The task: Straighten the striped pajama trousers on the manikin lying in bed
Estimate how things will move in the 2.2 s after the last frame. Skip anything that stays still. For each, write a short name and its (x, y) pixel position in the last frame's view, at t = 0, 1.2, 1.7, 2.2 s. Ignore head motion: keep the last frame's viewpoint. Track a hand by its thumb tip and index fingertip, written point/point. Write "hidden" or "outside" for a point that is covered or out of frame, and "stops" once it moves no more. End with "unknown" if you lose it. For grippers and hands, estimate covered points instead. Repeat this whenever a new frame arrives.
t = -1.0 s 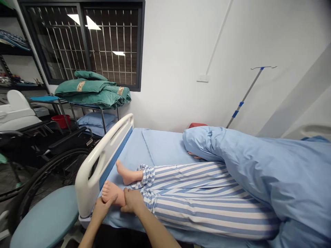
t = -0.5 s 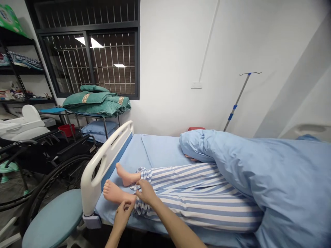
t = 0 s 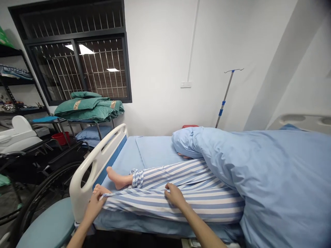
blue and white striped pajama trousers: (178, 193) (173, 190) (171, 190) (166, 193)

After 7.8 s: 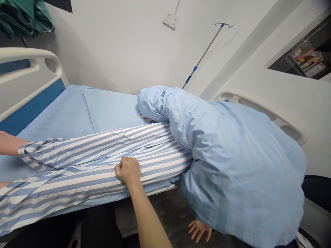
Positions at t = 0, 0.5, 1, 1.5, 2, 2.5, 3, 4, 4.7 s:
blue and white striped pajama trousers: (114, 164) (112, 164) (118, 162) (120, 161) (117, 159) (116, 156) (117, 157) (122, 156) (123, 155)
right hand: (121, 165)/(121, 164) (120, 165)/(121, 164) (120, 164)/(121, 163) (121, 163)/(122, 165) (102, 152)/(104, 158) (72, 132)/(77, 138) (71, 129)/(76, 138) (77, 129)/(82, 136) (85, 123)/(87, 130)

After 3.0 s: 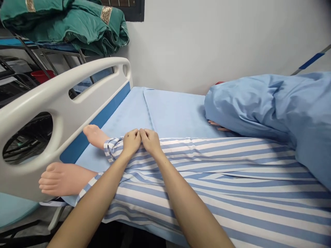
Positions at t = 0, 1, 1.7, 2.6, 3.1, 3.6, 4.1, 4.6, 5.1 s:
blue and white striped pajama trousers: (194, 183) (198, 181) (201, 181) (204, 180) (205, 181) (200, 179) (201, 179) (205, 180) (196, 180)
left hand: (141, 132)/(140, 139) (144, 136)/(143, 141) (151, 126)/(153, 133) (158, 128)/(158, 135) (174, 118)/(173, 126) (165, 125)/(166, 131) (169, 126)/(169, 133) (180, 116)/(180, 119) (183, 122)/(186, 130)
right hand: (142, 129)/(144, 140) (146, 130)/(150, 139) (155, 125)/(155, 133) (162, 125)/(162, 135) (172, 122)/(169, 127) (170, 122)/(171, 130) (176, 125)/(175, 133) (184, 122)/(182, 130) (187, 123)/(187, 129)

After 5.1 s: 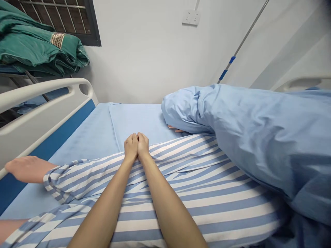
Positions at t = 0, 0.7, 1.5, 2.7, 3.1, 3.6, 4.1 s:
left hand: (134, 134)/(139, 140) (136, 136)/(137, 144) (145, 134)/(145, 142) (150, 136)/(149, 145) (161, 127)/(160, 133) (160, 133)/(161, 141) (164, 135)/(164, 142)
right hand: (138, 135)/(139, 140) (139, 137)/(139, 144) (148, 132)/(149, 138) (159, 131)/(160, 139) (165, 127)/(166, 135) (163, 129)/(166, 135) (168, 130)/(172, 138)

